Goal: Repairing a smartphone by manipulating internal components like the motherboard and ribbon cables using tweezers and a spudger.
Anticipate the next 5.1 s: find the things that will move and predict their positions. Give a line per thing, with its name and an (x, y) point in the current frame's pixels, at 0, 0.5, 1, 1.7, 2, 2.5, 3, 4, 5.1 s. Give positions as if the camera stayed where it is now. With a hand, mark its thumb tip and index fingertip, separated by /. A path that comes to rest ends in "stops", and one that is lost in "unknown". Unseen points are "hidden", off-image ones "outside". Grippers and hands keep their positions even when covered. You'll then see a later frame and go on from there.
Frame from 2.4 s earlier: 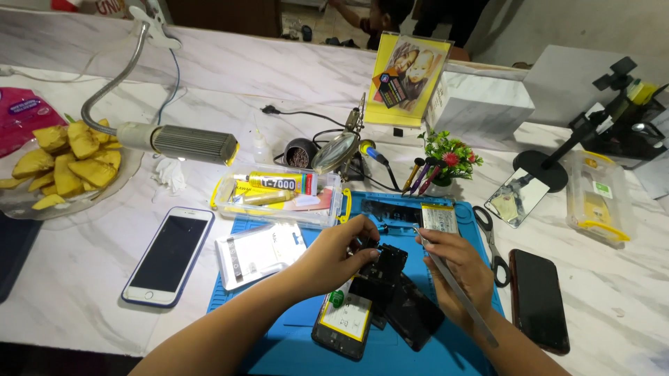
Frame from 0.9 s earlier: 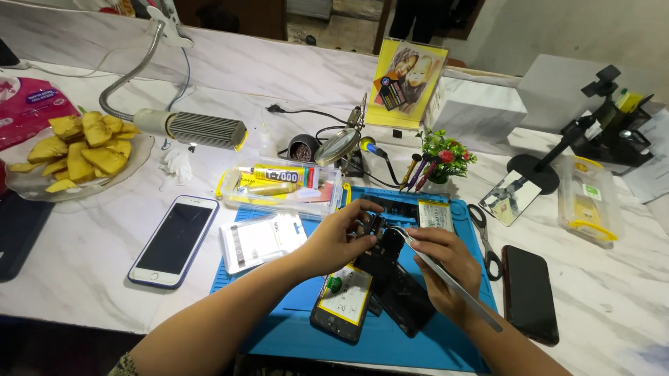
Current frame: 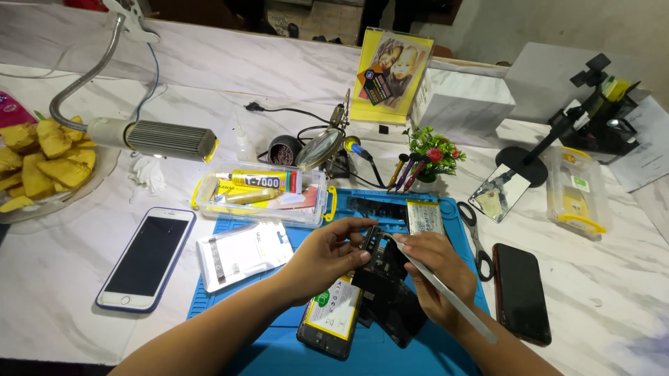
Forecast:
curved metal tweezers: (445, 290) (436, 299) (446, 291) (463, 290) (456, 302) (453, 309) (448, 311) (434, 320) (453, 312)
black phone motherboard cover: (380, 261) (375, 253) (382, 260) (368, 254) (371, 259) (370, 254) (373, 255) (366, 266) (373, 257)
left hand: (368, 254)/(378, 222) (364, 248)/(372, 217) (368, 253)/(377, 221) (363, 251)/(366, 242) (369, 252)/(368, 239) (370, 254)/(366, 229) (371, 254)/(367, 232) (378, 264)/(374, 236) (368, 249)/(372, 235)
right hand: (408, 264)/(403, 249) (398, 271)/(392, 260) (407, 262)/(402, 250) (421, 260)/(416, 249) (413, 270)/(408, 259) (415, 271)/(411, 260) (411, 275)/(409, 265) (398, 285)/(392, 276) (418, 277)/(415, 269)

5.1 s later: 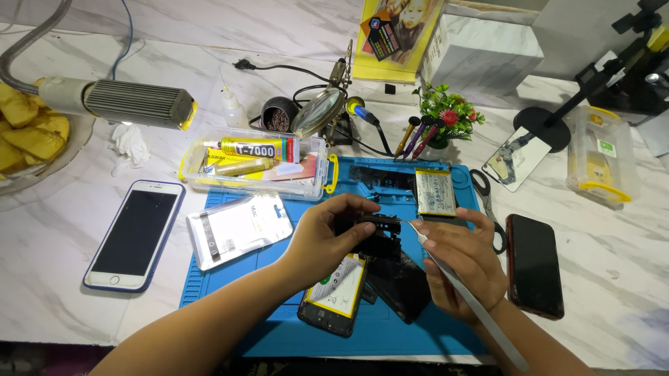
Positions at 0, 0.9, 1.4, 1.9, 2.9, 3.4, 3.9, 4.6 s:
curved metal tweezers: (469, 300) (466, 324) (478, 304) (462, 303) (470, 290) (486, 295) (481, 278) (458, 321)
black phone motherboard cover: (378, 236) (374, 268) (380, 240) (389, 255) (387, 245) (390, 251) (393, 254) (393, 264)
left hand: (373, 227)/(377, 212) (371, 251)/(378, 244) (367, 223)/(368, 199) (374, 232)/(375, 228) (372, 225)/(374, 220) (374, 233)/(376, 224) (379, 238)/(382, 230) (382, 238)/(384, 234)
right hand: (430, 260)/(427, 252) (435, 293)/(431, 286) (435, 261)/(431, 252) (421, 260)/(418, 250) (417, 255)/(409, 246) (427, 265)/(429, 249) (422, 253)/(427, 246) (411, 261)/(419, 264)

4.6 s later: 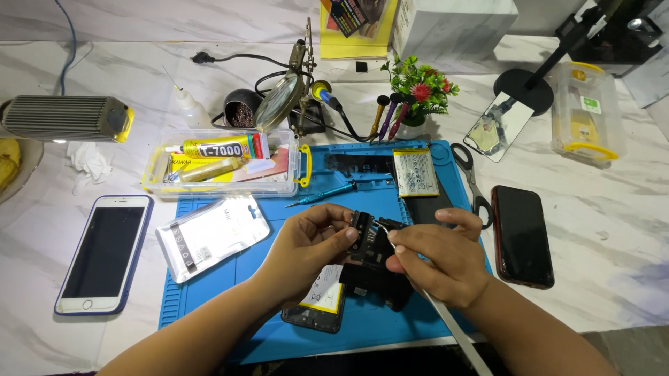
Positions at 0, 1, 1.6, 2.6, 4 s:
curved metal tweezers: (439, 308) (455, 290) (465, 274) (484, 275) (435, 185)
black phone motherboard cover: (371, 254) (370, 249) (372, 250) (378, 251) (352, 240)
right hand: (387, 251)/(395, 253) (395, 255)/(403, 248) (400, 245)/(404, 238) (429, 218)/(435, 221) (403, 189)/(401, 201)

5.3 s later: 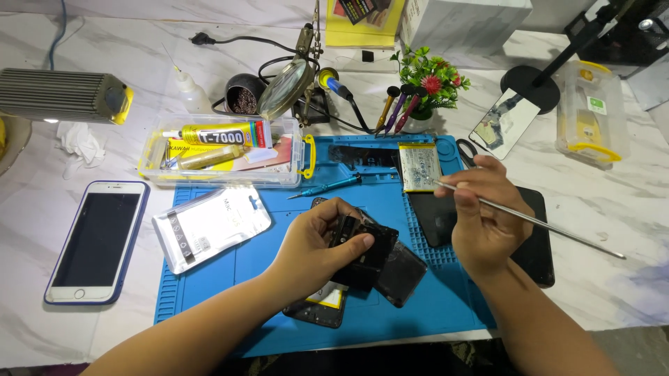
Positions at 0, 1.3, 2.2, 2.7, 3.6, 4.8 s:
curved metal tweezers: (528, 218) (470, 277) (489, 240) (496, 250) (483, 211) (502, 229)
right hand: (456, 190)/(454, 195) (409, 227)/(416, 227) (415, 229)/(415, 227) (427, 218)/(432, 217) (420, 217)/(419, 218) (432, 231)/(429, 223)

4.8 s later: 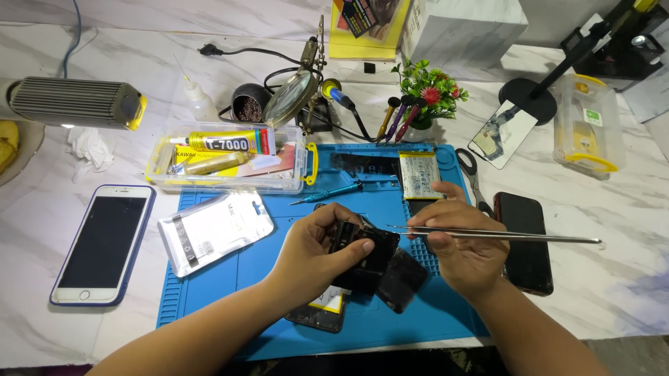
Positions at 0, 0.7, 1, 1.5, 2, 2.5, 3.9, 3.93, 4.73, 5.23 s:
curved metal tweezers: (499, 235) (473, 297) (475, 274) (490, 238) (486, 245) (496, 276) (404, 196) (397, 197) (384, 230) (384, 230)
black phone motherboard cover: (365, 258) (362, 257) (370, 276) (365, 257) (363, 256) (375, 284) (347, 230) (345, 228) (332, 199) (333, 200)
left hand: (376, 243)/(365, 232) (371, 238)/(361, 229) (383, 264)/(374, 252) (376, 242)/(368, 231) (375, 241)/(365, 231) (384, 266)/(372, 253) (353, 215)/(347, 209) (349, 209)/(346, 206) (302, 181)/(322, 160) (300, 185)/(323, 155)
right hand: (431, 236)/(428, 229) (400, 252)/(407, 249) (412, 242)/(420, 237) (422, 237)/(421, 232) (415, 234)/(417, 235) (429, 234)/(439, 233) (400, 212)/(410, 217) (397, 214)/(410, 219) unknown

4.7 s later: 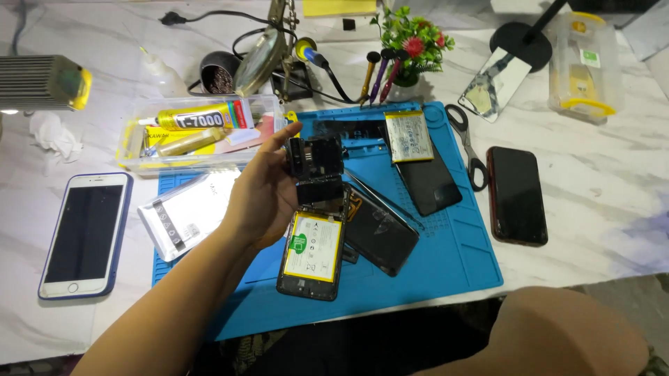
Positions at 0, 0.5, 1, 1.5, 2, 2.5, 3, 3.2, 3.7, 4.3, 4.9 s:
black phone motherboard cover: (316, 169) (318, 169) (325, 173) (292, 171) (315, 219) (315, 235) stops
left hand: (280, 152)/(300, 127) (278, 156)/(300, 122) (305, 162)/(316, 141) (282, 144)/(291, 125) (316, 214)/(326, 203) (182, 195)/(198, 194) outside outside outside outside outside

